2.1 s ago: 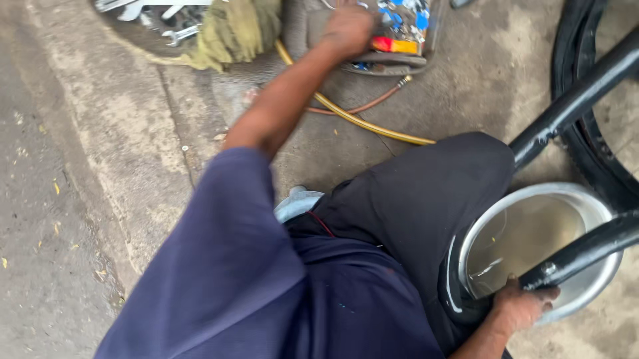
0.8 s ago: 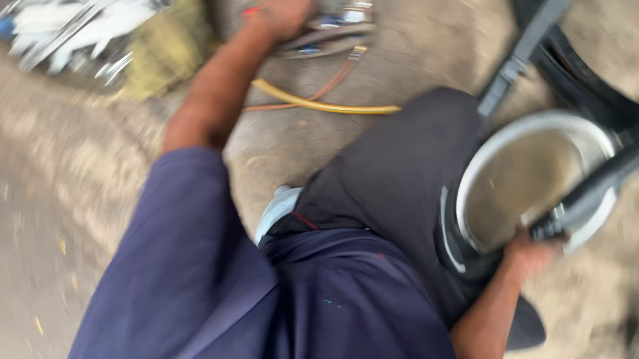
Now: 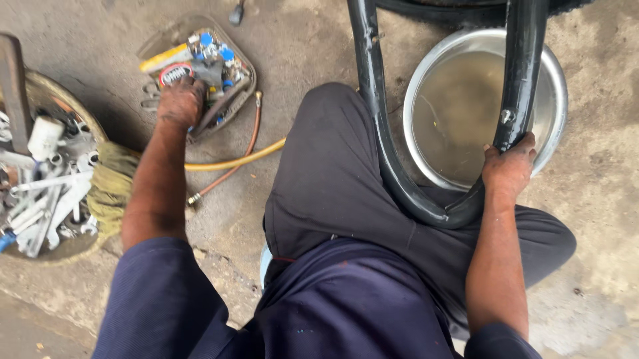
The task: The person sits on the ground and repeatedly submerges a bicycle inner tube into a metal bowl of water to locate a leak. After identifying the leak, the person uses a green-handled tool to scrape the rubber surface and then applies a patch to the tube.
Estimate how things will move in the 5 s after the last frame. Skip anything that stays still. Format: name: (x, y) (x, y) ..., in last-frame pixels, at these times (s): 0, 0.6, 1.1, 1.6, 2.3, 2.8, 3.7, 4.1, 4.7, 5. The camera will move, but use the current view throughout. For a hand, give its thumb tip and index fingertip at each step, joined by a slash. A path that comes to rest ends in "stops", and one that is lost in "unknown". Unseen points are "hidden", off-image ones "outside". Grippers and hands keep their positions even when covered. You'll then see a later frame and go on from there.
black bicycle inner tube: (513, 110) (514, 116) (524, 123) (522, 123) (520, 123) (524, 130) (517, 127) (522, 128) (528, 125) (529, 120)
small green-handled tool: hidden (210, 56) (398, 20) (401, 10) (410, 18) (414, 27) (400, 16) (411, 20) (412, 37) (411, 20)
left hand: (197, 99)/(200, 92) (208, 62)/(204, 39) (408, 7)/(395, 4) (409, 18)/(402, 10) (413, 28)/(417, 13) (412, 37)/(418, 21) (403, 27)/(401, 15) (402, 33)/(405, 22) (411, 46)/(415, 28) (410, 37)/(399, 22)

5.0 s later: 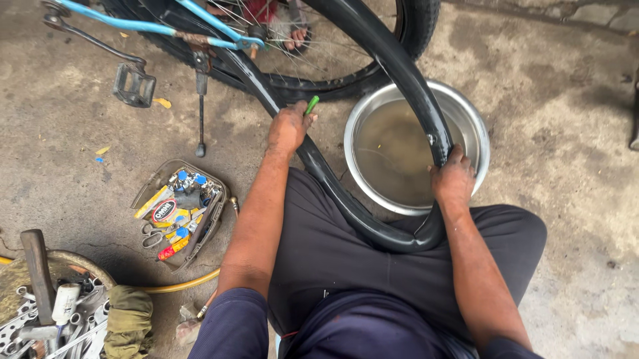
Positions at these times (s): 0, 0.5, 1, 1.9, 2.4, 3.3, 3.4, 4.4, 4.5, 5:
black bicycle inner tube: (437, 135) (448, 138) (465, 146) (463, 153) (458, 140) (446, 137) (445, 138) (444, 136) (444, 136) (434, 142)
small green-handled tool: (312, 106) (310, 108) hidden hidden hidden (313, 115) (316, 107) (318, 108) (319, 110) (383, 141)
left hand: (316, 116)/(305, 110) (312, 121)/(305, 117) (305, 128)/(308, 121) (312, 130)/(310, 126) (308, 128)/(308, 120) (307, 124)/(304, 120) stops
right hand: (430, 168)/(462, 144) (373, 145)/(394, 123) (320, 114)/(324, 109) (306, 122)/(310, 107) (322, 113)/(325, 104) (316, 106)/(316, 98) (317, 108)/(316, 96) (320, 101)/(320, 93) (324, 102)/(323, 93) (394, 141)/(392, 139)

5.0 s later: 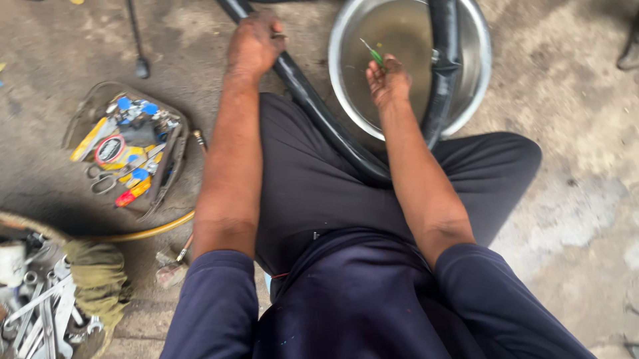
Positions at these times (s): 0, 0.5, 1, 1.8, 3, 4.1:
black bicycle inner tube: (445, 60) (379, 74) (380, 85) (402, 89) (394, 71) (387, 95)
gray rubber patch: hidden hidden hidden (402, 83) (390, 62) hidden
left hand: (283, 37)/(275, 28) (286, 54)/(276, 46) (301, 43)/(290, 29) (394, 114)/(402, 96) (382, 66)/(386, 84) (393, 102)/(379, 101)
right hand: (389, 56)/(386, 53) (399, 62)/(418, 61) (393, 106)/(396, 103) (420, 53)/(410, 51) (425, 68)/(424, 60) (411, 92)/(400, 93)

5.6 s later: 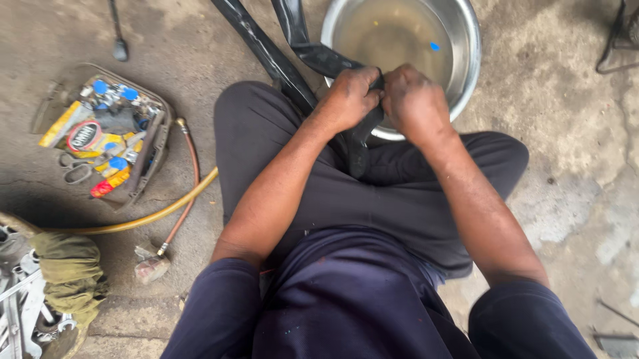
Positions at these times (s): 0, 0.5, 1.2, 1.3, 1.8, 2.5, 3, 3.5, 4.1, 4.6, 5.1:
black bicycle inner tube: (371, 85) (370, 99) (376, 88) (376, 87) (389, 92) (387, 101) (388, 97) (389, 104) (385, 102) (407, 124) (394, 108)
left hand: (381, 95)/(371, 88) (384, 110)/(377, 102) (381, 98)/(370, 95) (380, 99)/(371, 95) (391, 109)/(376, 105) (386, 112)/(378, 104) (388, 107)/(379, 104) (391, 116)/(380, 110) (387, 112)/(375, 109) (400, 135)/(394, 123) (391, 118)/(383, 109)
right hand: (386, 94)/(390, 85) (437, 49)/(436, 47) (385, 95)/(391, 87) (388, 94)/(392, 87) (448, 81)/(438, 70) (408, 94)/(405, 88) (402, 100)/(398, 89) (413, 101)/(410, 100) (399, 107)/(400, 95) (466, 74)/(460, 70) (407, 110)/(408, 98)

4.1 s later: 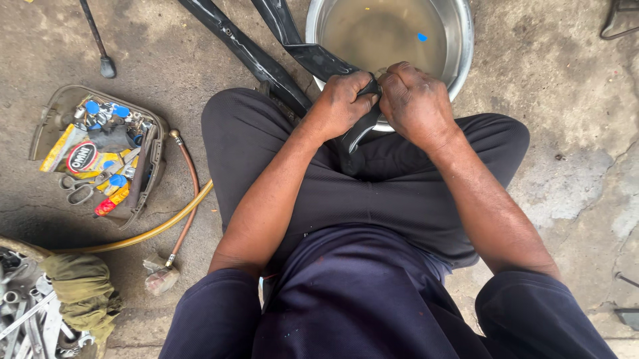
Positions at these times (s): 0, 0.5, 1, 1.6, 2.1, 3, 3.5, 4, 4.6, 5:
black bicycle inner tube: (371, 88) (396, 109) (380, 94) (385, 97) (381, 95) (378, 89) (376, 99) (369, 140) (356, 147) (343, 150)
gray rubber patch: hidden hidden hidden hidden hidden (391, 86) (395, 114) (399, 154) (388, 159) (374, 159)
left hand: (375, 98)/(363, 96) (389, 121)/(383, 110) (380, 104)/(371, 96) (386, 111)/(372, 107) (381, 105)/(372, 99) (386, 106)/(379, 100) (387, 143)/(369, 118) (390, 172)/(395, 157) (365, 177)/(378, 150) (346, 186)/(358, 145)
right hand: (387, 92)/(385, 79) (455, 50)/(448, 47) (394, 94)/(394, 82) (405, 92)/(403, 92) (395, 96)/(392, 86) (401, 81)/(398, 84) (384, 126)/(404, 114) (424, 151)/(416, 168) (425, 145)/(415, 171) (412, 138)/(411, 170)

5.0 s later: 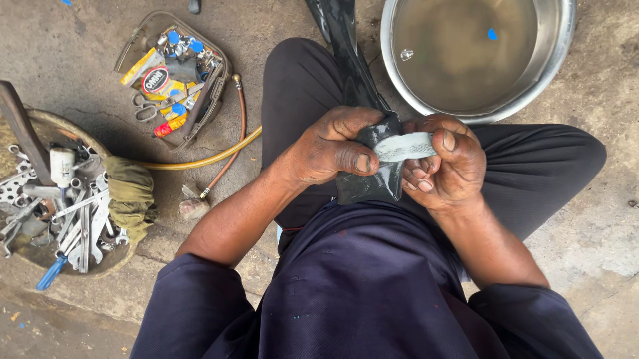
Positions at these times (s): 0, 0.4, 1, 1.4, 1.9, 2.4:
black bicycle inner tube: (377, 135) (358, 122) (289, 119) (299, 114) (284, 73) (306, 63)
gray rubber patch: (405, 147) (393, 128) (338, 80) (309, 82) hidden hidden
left hand: (370, 165)/(393, 130) (350, 151)/(370, 118) (297, 170)/(267, 111) (303, 163)/(266, 107) (289, 112)/(251, 80) (176, 99)/(162, 99)
right hand: (449, 133)/(440, 168) (432, 110)/(423, 147) (344, 83)/(350, 97) (305, 95)/(308, 90) (283, 33)/(317, 45) (365, 48)/(368, 42)

